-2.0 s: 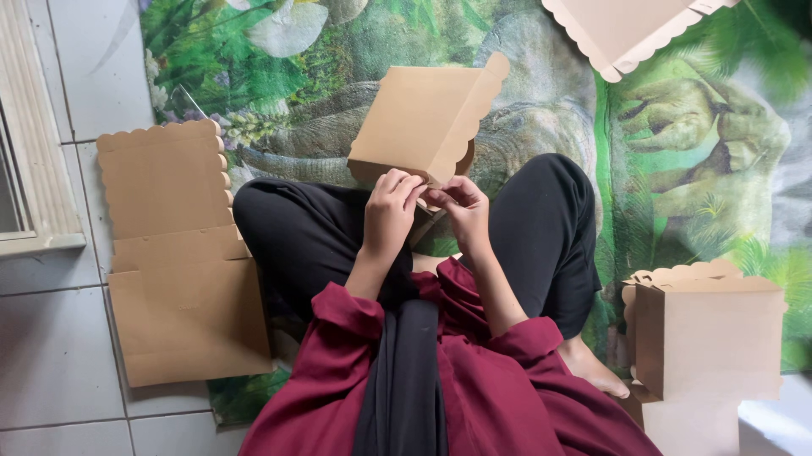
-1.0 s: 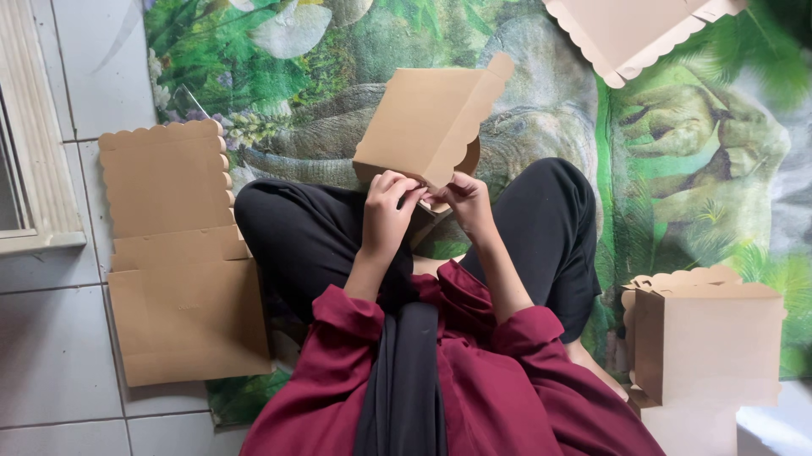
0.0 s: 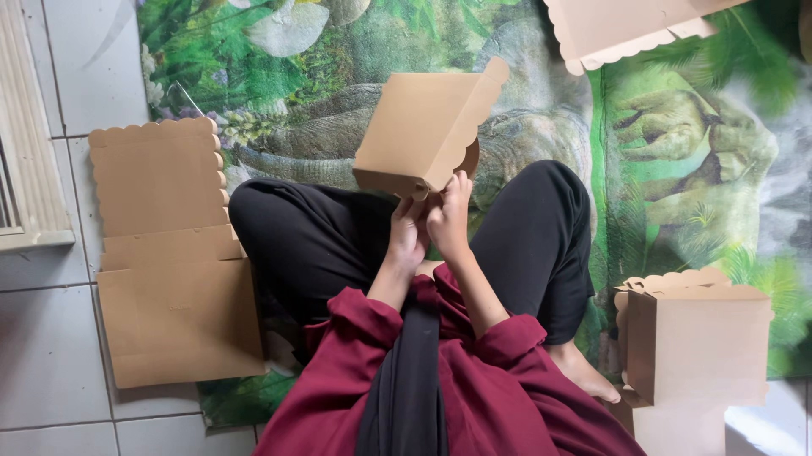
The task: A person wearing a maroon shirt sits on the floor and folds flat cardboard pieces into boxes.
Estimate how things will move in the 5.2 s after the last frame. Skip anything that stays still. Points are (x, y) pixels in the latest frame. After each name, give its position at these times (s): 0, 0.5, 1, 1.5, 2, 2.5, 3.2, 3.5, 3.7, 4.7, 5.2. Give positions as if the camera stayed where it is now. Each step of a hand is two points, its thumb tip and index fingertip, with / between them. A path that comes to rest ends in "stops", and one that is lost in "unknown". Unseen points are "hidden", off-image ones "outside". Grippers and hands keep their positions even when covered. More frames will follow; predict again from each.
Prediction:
folded brown cardboard box: (425, 133) (430, 136) (426, 131) (426, 133) (423, 141) (397, 142) (376, 138) (377, 139) (376, 139) (380, 138) (383, 139)
left hand: (425, 192)/(424, 184) (424, 191)/(428, 177) (423, 182)/(419, 181) (427, 180)/(424, 183) (393, 191)/(392, 188) (325, 142)/(323, 129) (407, 204)/(402, 192) (410, 202)/(407, 191) (407, 199)/(406, 187) (410, 193)/(402, 195) (409, 201)/(402, 201)
right hand: (437, 196)/(436, 193) (447, 206)/(443, 196) (425, 196)/(433, 187) (437, 188)/(439, 193) (514, 180)/(512, 180) (458, 171)/(457, 162) (425, 183)/(436, 183) (415, 203)/(413, 187) (419, 198)/(413, 184) (415, 192)/(412, 190) (420, 196)/(419, 192)

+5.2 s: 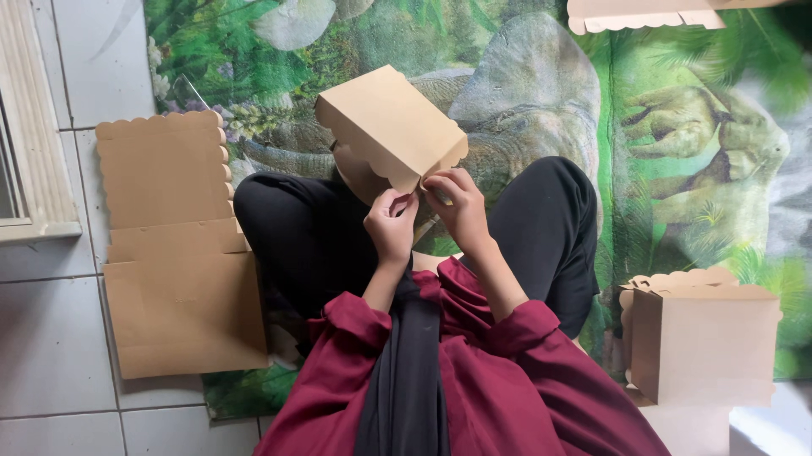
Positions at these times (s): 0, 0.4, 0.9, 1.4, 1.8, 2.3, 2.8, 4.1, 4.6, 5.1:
left hand: (415, 194)/(407, 195) (416, 197)/(411, 196) (414, 192)/(411, 189) (419, 197)/(415, 194) (421, 189)/(417, 188) (418, 190)/(413, 190) (421, 192)/(416, 191) (428, 194)/(423, 194) (432, 182)/(425, 180) (433, 183)/(428, 186)

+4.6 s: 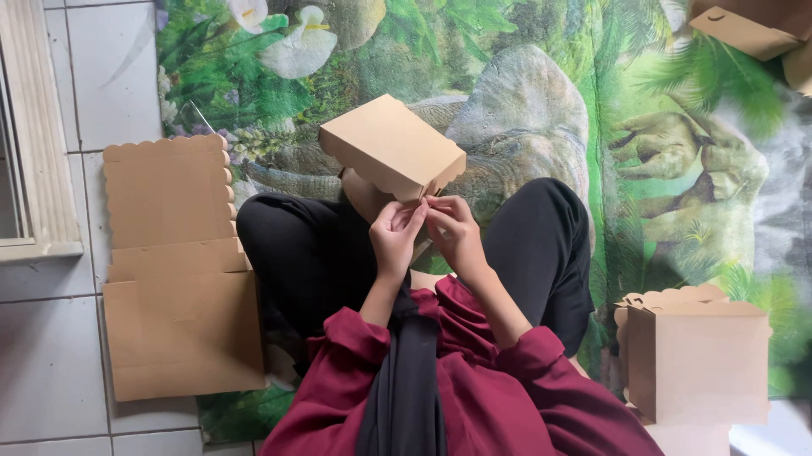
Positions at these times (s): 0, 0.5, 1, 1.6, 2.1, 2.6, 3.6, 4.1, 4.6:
folded brown cardboard box: (392, 151) (398, 151) (399, 150) (405, 140) (417, 141) (423, 144) (418, 146) (414, 133) (413, 125)
left hand: (428, 202)/(421, 200) (429, 203)/(424, 206) (430, 207)/(422, 207) (425, 204)/(412, 202) (356, 183)/(371, 184) (377, 172)/(375, 167) (380, 186)/(364, 182) (386, 174)/(369, 173) (390, 174)/(369, 173)
right hand: (427, 217)/(419, 214) (432, 203)/(431, 203) (429, 202)/(429, 208) (432, 195)/(430, 196) (455, 185)/(455, 184) (482, 177)/(487, 174) (460, 190)/(474, 171) (430, 206)/(461, 148) (433, 175)/(461, 143)

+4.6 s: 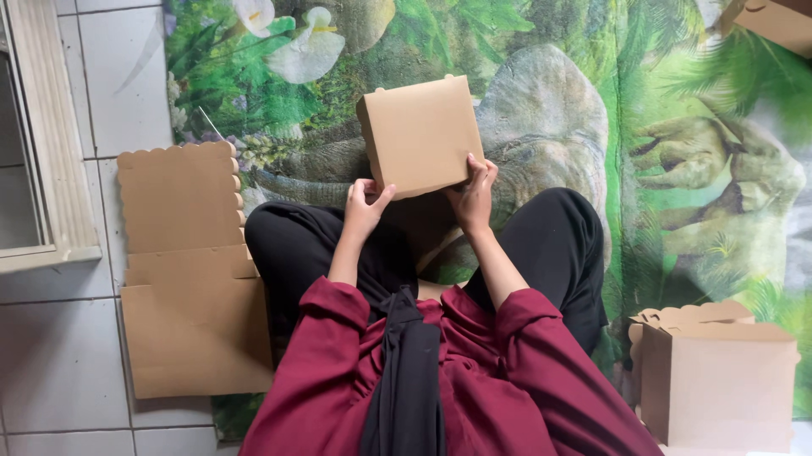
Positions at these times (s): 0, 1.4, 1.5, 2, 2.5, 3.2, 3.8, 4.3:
left hand: (397, 189)/(376, 185) (398, 194)/(377, 190) (397, 195)/(377, 190) (392, 190)/(374, 185) (402, 198)/(378, 157) (378, 198)/(381, 158) (383, 204)/(354, 172) (393, 203)/(372, 185)
right hand: (441, 188)/(471, 156) (424, 188)/(467, 148) (425, 186)/(467, 149) (445, 185)/(459, 142) (454, 166)/(464, 140) (467, 162)/(464, 152) (488, 166)/(497, 151) (457, 158)/(460, 149)

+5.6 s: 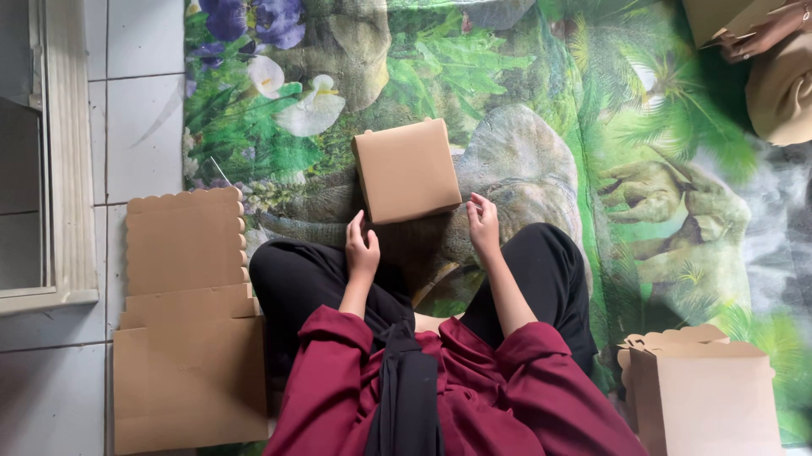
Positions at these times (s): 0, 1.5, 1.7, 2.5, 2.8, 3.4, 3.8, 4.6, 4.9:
folded brown cardboard box: (407, 171) (605, 241) (706, 332) (755, 423) stops
flat scalloped cardboard sheet: (188, 317) (188, 317) (188, 317) (188, 317) (188, 317) (188, 317) (176, 308) (120, 339) (184, 323)
left hand: (369, 232)/(360, 210) (547, 278)/(529, 228) (583, 294)/(575, 258) (497, 270)/(505, 263) (353, 235)/(354, 223) (260, 339)/(214, 328) (248, 376)/(223, 364) (107, 403)/(105, 389) (241, 337)/(228, 311)
right hand: (469, 203)/(473, 192) (642, 318)/(656, 288) (710, 415)/(685, 397) outside outside (440, 283)/(436, 272) (444, 259)/(438, 252) (427, 261)/(420, 256) (368, 295)/(349, 296)

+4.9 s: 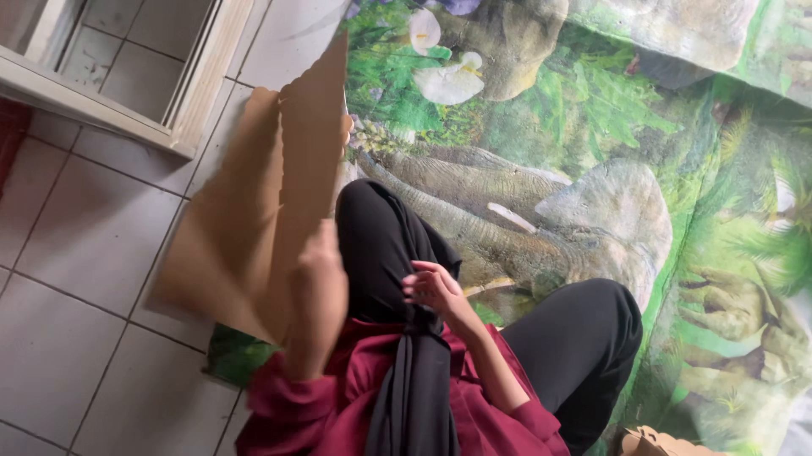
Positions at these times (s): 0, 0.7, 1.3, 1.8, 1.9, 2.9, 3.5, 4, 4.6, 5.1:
flat scalloped cardboard sheet: (285, 215) (567, 168) (571, 172) (572, 171) (572, 170) (574, 167) (572, 164) (574, 166) (583, 164) (586, 160)
left hand: (327, 253)/(326, 224) (412, 257)/(403, 247) (459, 231)/(451, 198) (455, 244)/(460, 228) (457, 247)/(462, 225) stops
right hand: (436, 271)/(415, 263) (540, 284)/(524, 272) (562, 259)/(578, 256) (549, 280)/(575, 268) (546, 282)/(575, 268) (556, 264)/(573, 264) (553, 267)/(560, 256) (555, 269)/(566, 256) (542, 276)/(550, 251) (512, 261)/(526, 242)

